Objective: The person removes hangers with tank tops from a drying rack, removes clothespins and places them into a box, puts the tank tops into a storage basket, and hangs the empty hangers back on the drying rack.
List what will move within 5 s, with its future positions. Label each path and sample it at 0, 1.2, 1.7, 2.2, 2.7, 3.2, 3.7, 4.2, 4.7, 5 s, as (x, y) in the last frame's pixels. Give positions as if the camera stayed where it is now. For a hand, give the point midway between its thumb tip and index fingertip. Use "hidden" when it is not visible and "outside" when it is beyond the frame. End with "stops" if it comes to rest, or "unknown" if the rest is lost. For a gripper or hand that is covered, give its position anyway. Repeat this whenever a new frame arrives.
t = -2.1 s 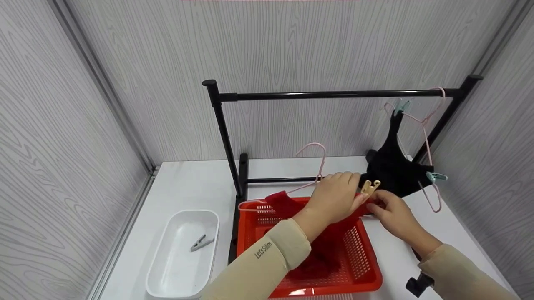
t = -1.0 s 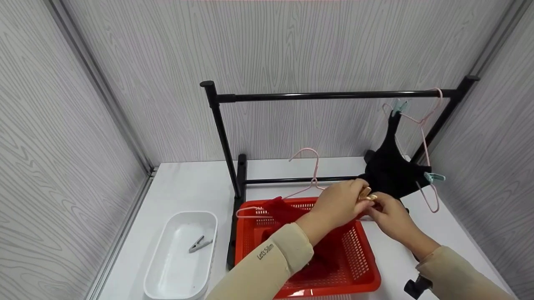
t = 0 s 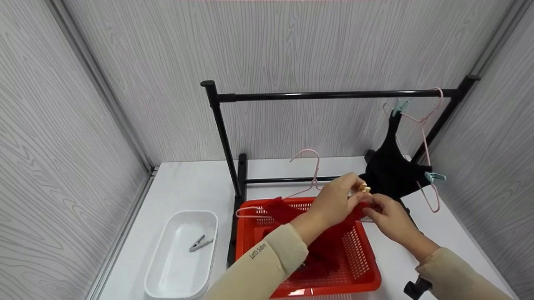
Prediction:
beige clothespin: (364, 189) (324, 196) (295, 210) (261, 215) (227, 216) (212, 224) (205, 232) (204, 237) (203, 245) (202, 249)
red tank top: (322, 240) (315, 238) (311, 236) stops
pink wire hanger: (313, 191) (322, 186) stops
left hand: (362, 188) (327, 193) (297, 207) (263, 213) (229, 213) (215, 220) (207, 228) (203, 234) (201, 240) (201, 242)

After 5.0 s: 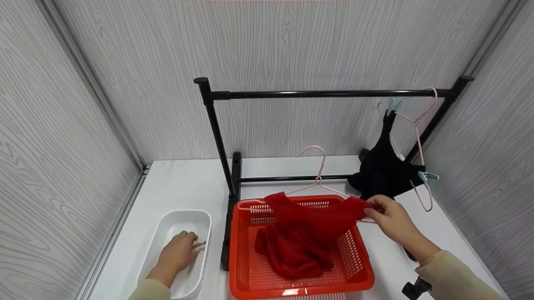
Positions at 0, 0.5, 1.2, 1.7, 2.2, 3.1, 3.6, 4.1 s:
left hand: (195, 241) (194, 240) (202, 216) (226, 202) (251, 191) (276, 196) (266, 196) (254, 196)

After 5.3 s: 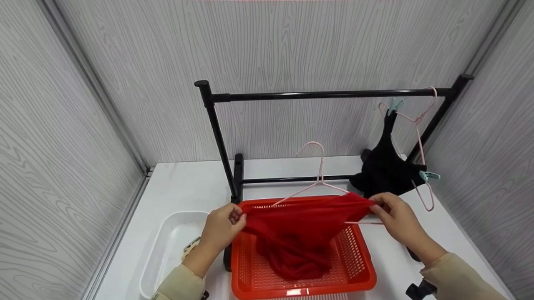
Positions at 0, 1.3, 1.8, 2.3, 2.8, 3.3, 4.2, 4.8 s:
red tank top: (301, 233) (301, 237) (302, 243) (301, 244) (302, 244) (302, 244) (301, 245) (305, 247)
pink wire hanger: (320, 188) (323, 185) (321, 186) (318, 190) (311, 194) (308, 195) (296, 196) (281, 194)
left hand: (239, 212) (251, 220) (258, 224) (260, 214) (262, 200) (270, 197) (258, 198) (245, 196)
right hand: (366, 202) (367, 200) (368, 201) (363, 203) (358, 205) (355, 205) (361, 196) (371, 193)

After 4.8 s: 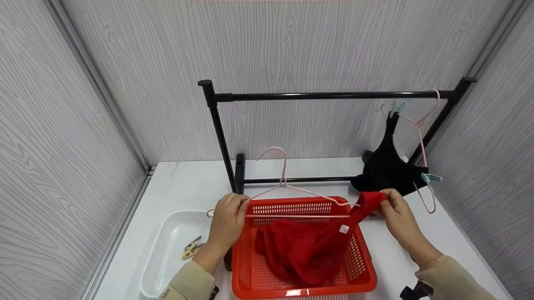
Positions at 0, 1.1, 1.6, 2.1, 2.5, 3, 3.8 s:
right hand: (373, 194) (365, 201) (355, 205) (334, 223) (335, 223) (350, 207) (359, 194)

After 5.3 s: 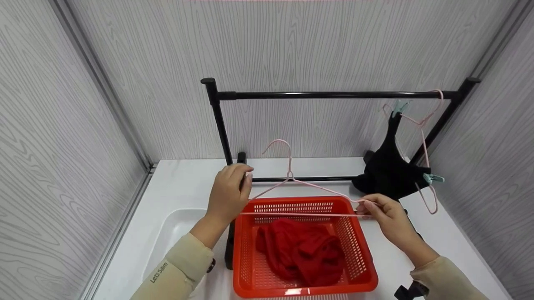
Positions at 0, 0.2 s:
left hand: (248, 168) (245, 150)

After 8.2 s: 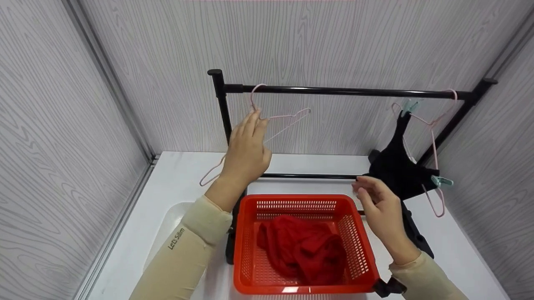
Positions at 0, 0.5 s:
left hand: (261, 128) (275, 141)
right hand: (354, 180) (375, 175)

